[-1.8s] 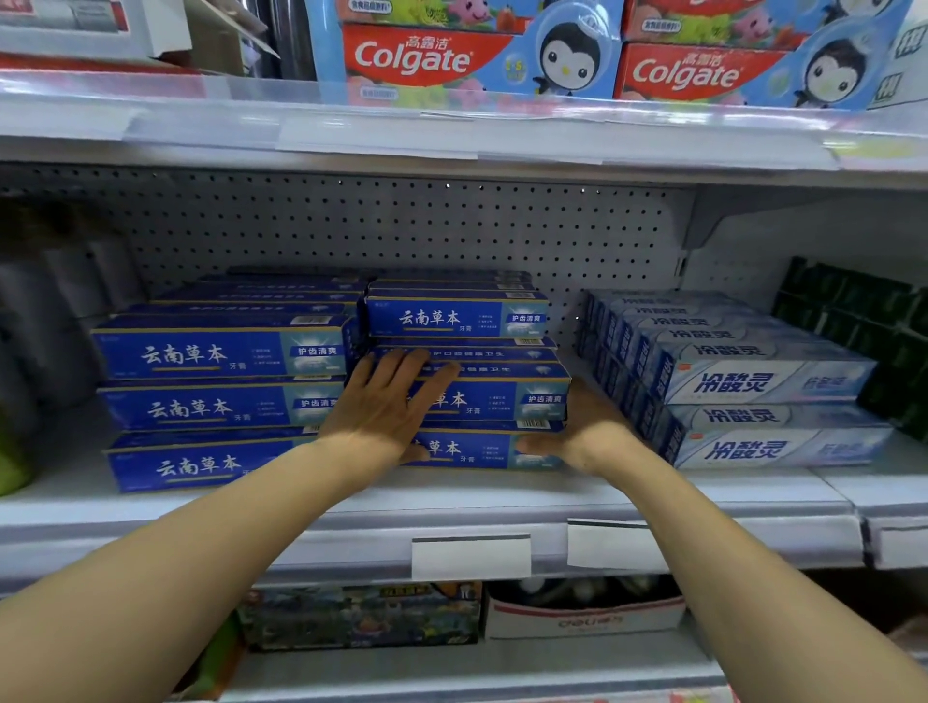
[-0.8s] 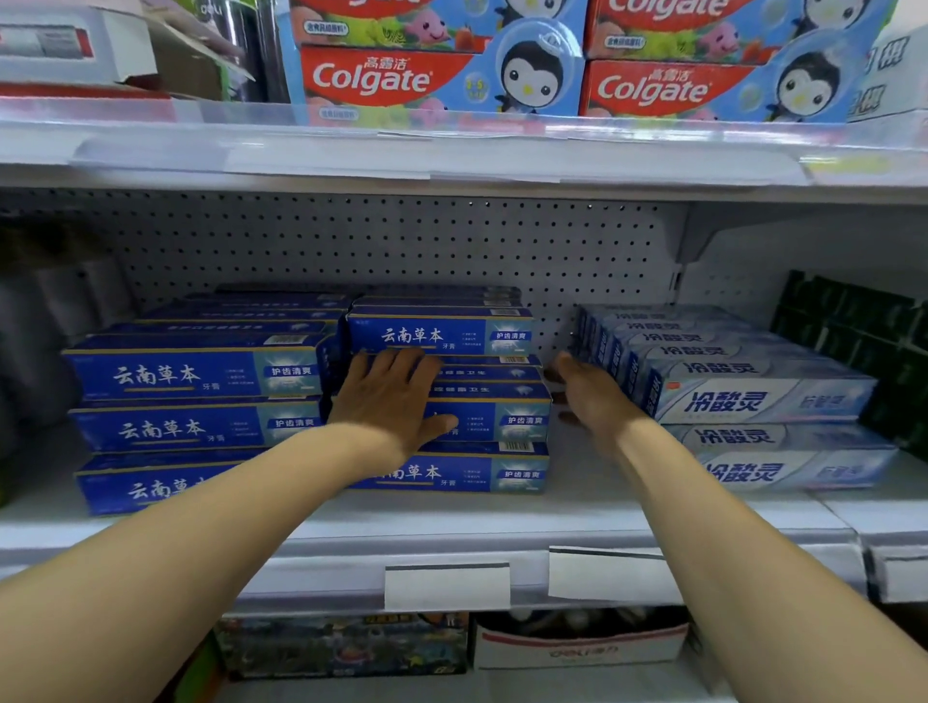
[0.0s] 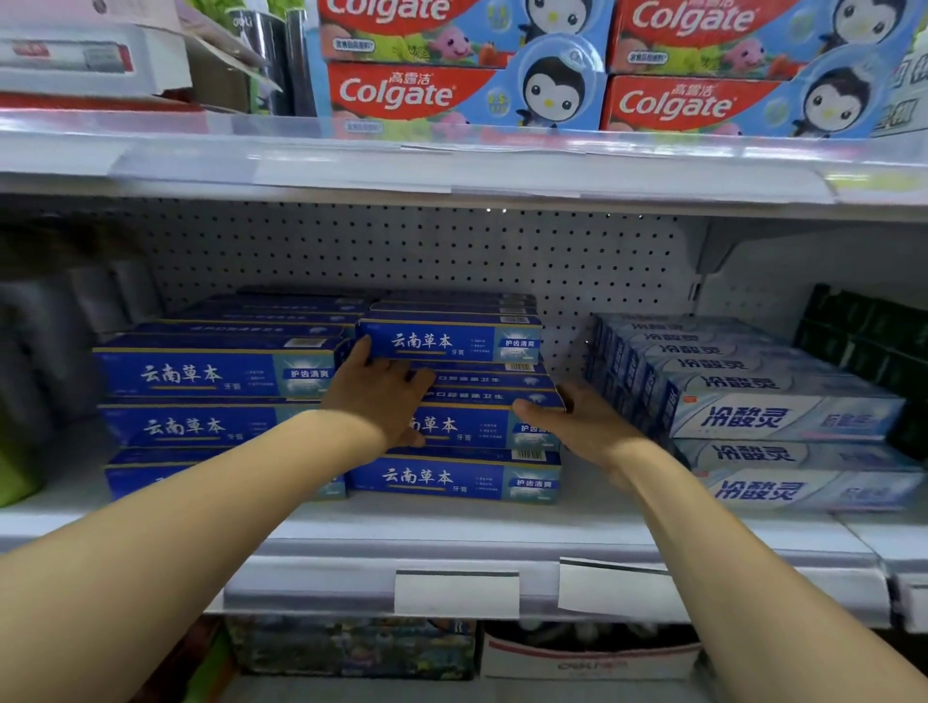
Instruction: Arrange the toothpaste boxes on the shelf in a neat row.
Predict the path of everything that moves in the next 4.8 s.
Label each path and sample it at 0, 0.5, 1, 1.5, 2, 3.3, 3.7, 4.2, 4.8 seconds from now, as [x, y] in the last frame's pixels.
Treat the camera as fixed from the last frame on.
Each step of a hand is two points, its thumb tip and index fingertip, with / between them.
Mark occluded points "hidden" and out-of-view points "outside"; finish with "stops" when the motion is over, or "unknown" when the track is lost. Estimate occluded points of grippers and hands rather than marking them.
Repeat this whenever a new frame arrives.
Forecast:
blue toothpaste box: [218, 425] [218, 425] [218, 425] [218, 425] [218, 425] [225, 417] [199, 421] [198, 414] [195, 410]
left hand: [431, 429]/[432, 365] [467, 410]/[451, 342] [486, 377]/[458, 319] [482, 418]/[459, 322] [422, 396]/[412, 315] [187, 420]/[148, 382] [162, 477]/[140, 413] [172, 461]/[165, 407] [158, 376]/[142, 315]
right hand: [503, 404]/[512, 393] [536, 341]/[535, 375] [524, 307]/[525, 353] [515, 308]/[525, 330] [507, 307]/[514, 319] [273, 412]/[311, 318] [245, 465]/[275, 325] [217, 440]/[275, 319] [226, 397]/[272, 343]

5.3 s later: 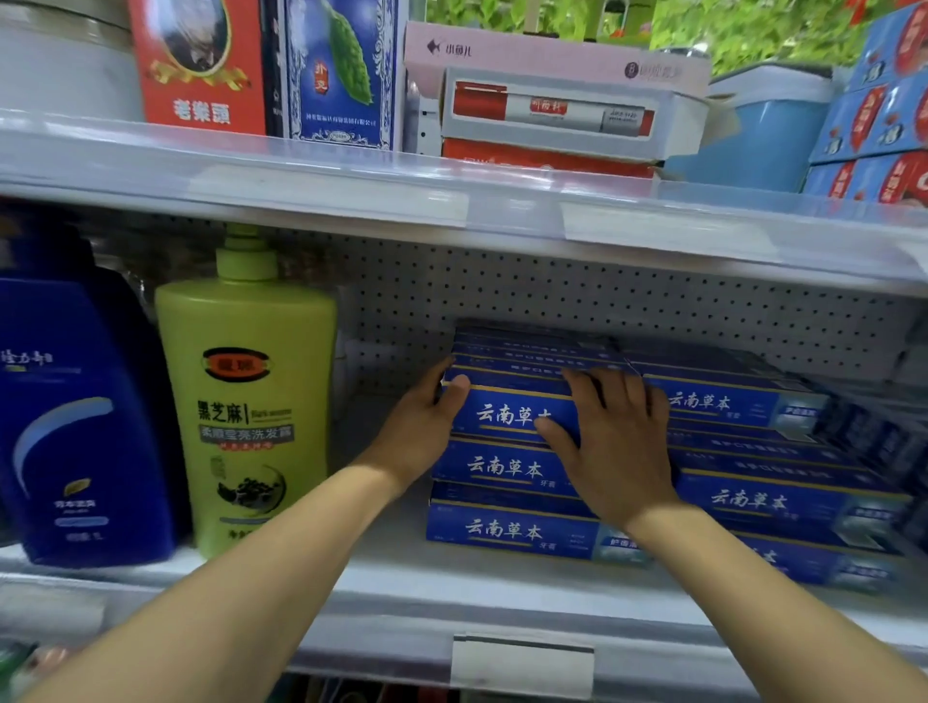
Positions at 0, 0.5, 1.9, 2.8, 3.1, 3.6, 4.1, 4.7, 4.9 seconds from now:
blue toothpaste box: [539, 413] [543, 415] [574, 425] [574, 417] [573, 417] [568, 416] [563, 424] [556, 420] [556, 419]
left hand: [468, 371]/[473, 358] [475, 350]/[472, 334] [550, 426]/[508, 374] [552, 430]/[504, 359] [548, 432]/[502, 359] [537, 434]/[486, 346] [406, 361]/[415, 358] [455, 364]/[501, 394] [424, 382]/[482, 399]
right hand: [541, 414]/[571, 391] [557, 411]/[580, 361] [610, 344]/[591, 322] [614, 341]/[594, 324] [618, 342]/[592, 319] [606, 336]/[595, 316] [564, 347]/[562, 344] [578, 400]/[573, 354] [580, 405]/[597, 348]

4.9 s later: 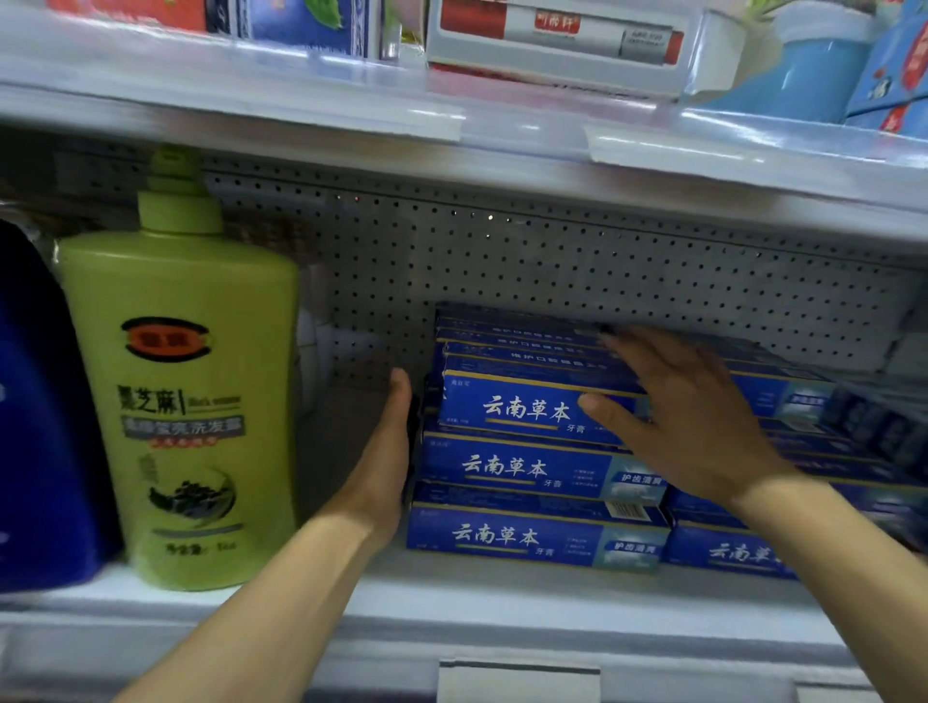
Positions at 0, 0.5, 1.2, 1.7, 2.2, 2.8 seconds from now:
blue toothpaste box: [542, 468] [542, 468] [536, 467] [543, 466] [532, 468] [520, 465]
left hand: [404, 367]/[469, 388] [417, 368]/[480, 392] [485, 520]/[442, 410] [493, 500]/[446, 395] [458, 404]/[438, 352] [415, 382]/[430, 385]
right hand: [584, 392]/[598, 330] [668, 391]/[673, 352] [554, 521]/[608, 352] [554, 521]/[607, 350] [525, 521]/[574, 349] [443, 478]/[477, 320]

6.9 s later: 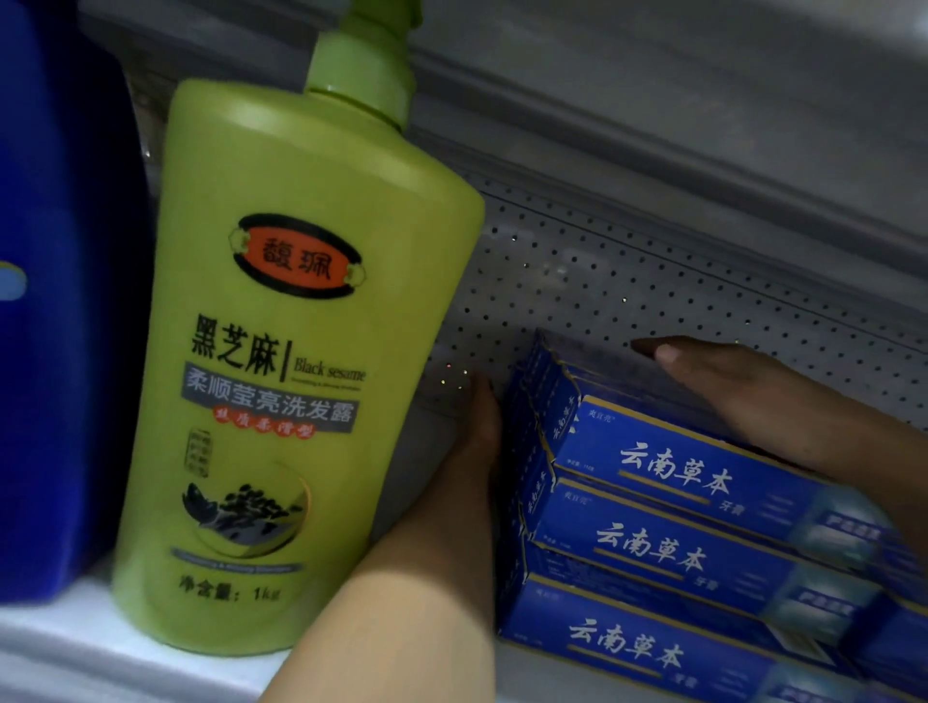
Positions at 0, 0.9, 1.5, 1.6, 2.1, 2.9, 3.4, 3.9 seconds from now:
blue toothpaste box: [718, 478] [714, 474] [699, 468] [702, 466] [712, 475] [700, 465] [696, 464] [682, 452]
blue toothpaste box: [699, 558] [699, 558] [699, 558] [699, 558] [701, 558] [685, 547] [672, 539] [672, 539]
left hand: [482, 371]/[509, 387] [497, 379]/[533, 411] [503, 396]/[547, 440] [502, 393]/[547, 436] [540, 447]/[542, 478] [582, 609]/[552, 455] [599, 448]/[554, 414] [586, 409]/[583, 398]
right hand: [645, 339]/[614, 347] [659, 467]/[646, 374] [627, 501]/[668, 393] [627, 504]/[666, 393] [581, 612]/[710, 403] [686, 658]/[819, 441] [722, 521]/[833, 432] [768, 468]/[831, 483]

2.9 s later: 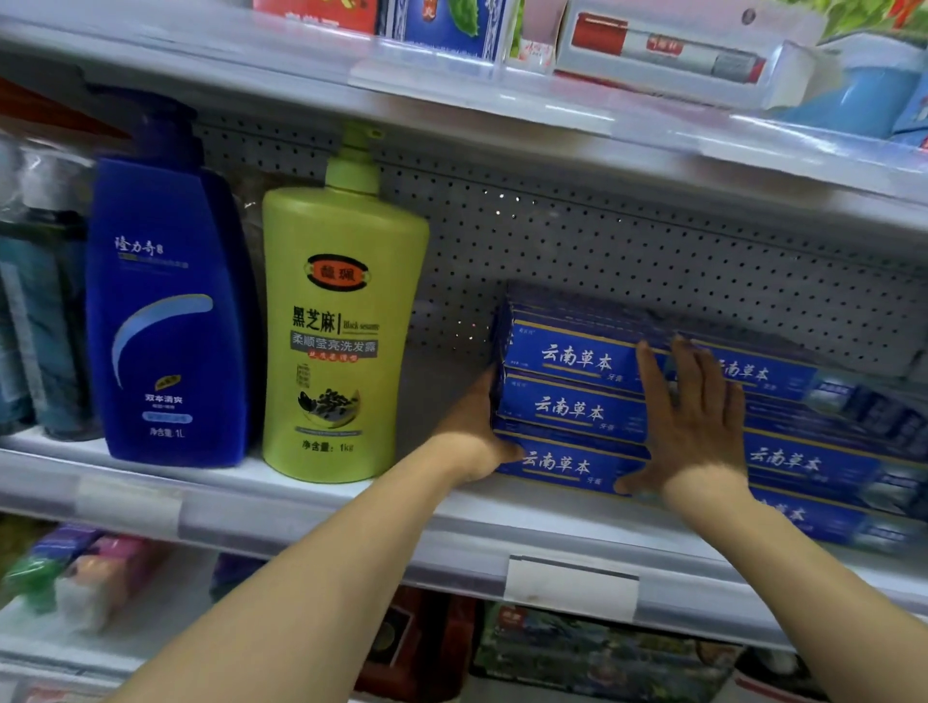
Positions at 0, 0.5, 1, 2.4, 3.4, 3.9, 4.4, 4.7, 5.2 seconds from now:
left hand: [531, 452]/[512, 367] [532, 355]/[508, 340] [528, 334]/[528, 327] [540, 361]/[519, 358] [527, 380]/[504, 388] [552, 441]/[513, 405] [546, 377]/[498, 369] [533, 351]/[512, 348] [549, 353]/[506, 336]
right hand: [600, 475]/[658, 332] [609, 389]/[688, 327] [652, 356]/[703, 362] [651, 394]/[707, 393] [659, 407]/[730, 391] [645, 460]/[715, 406] [685, 413]/[740, 388] [673, 376]/[714, 346] [725, 390]/[776, 355]

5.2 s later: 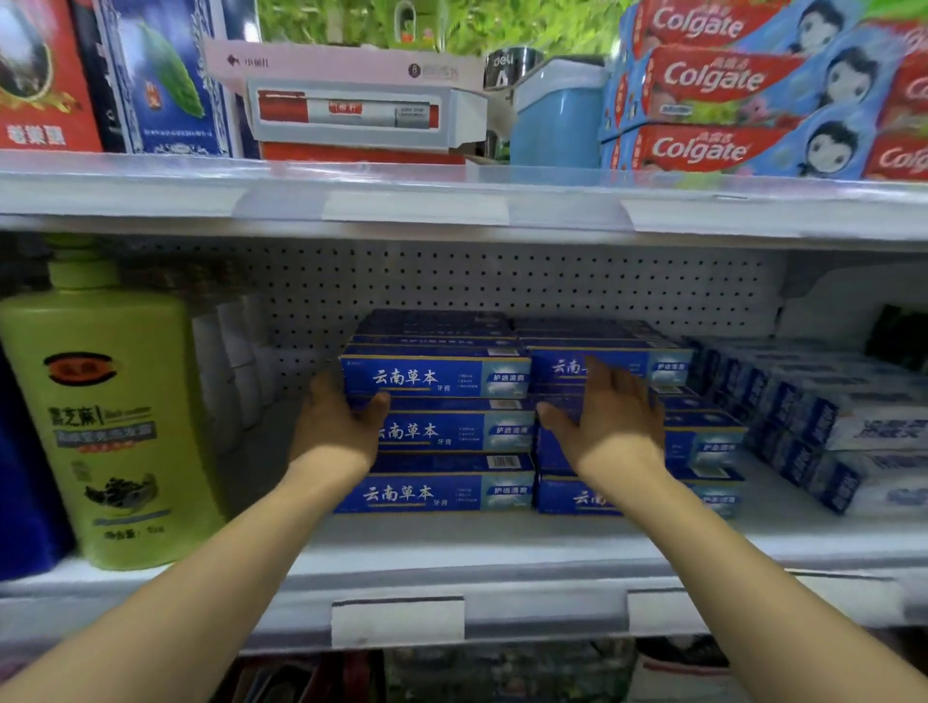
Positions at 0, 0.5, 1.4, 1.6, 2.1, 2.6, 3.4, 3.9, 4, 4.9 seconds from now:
blue toothpaste box: [641, 442] [641, 442] [641, 442] [641, 442] [641, 442] [641, 442] [638, 444] [642, 449] [644, 448] [617, 367]
blue toothpaste box: [606, 365] [606, 365] [613, 364] [610, 361] [614, 359] [619, 348] stops
left hand: [378, 389]/[343, 378] [502, 406]/[477, 351] [553, 355]/[539, 331] [548, 350]/[533, 325] [539, 354]/[543, 344] [611, 392]/[563, 398] [520, 410]/[522, 373] [523, 406]/[522, 366] [523, 400]/[521, 359] [539, 366]/[523, 319]
right hand: [540, 395]/[590, 350] [634, 419]/[677, 371] [670, 359]/[691, 366] [664, 354]/[687, 363] [661, 357]/[656, 342] [654, 411]/[648, 391] [645, 434]/[650, 404] [636, 438]/[653, 411] [636, 438]/[654, 412] [620, 359]/[635, 323]

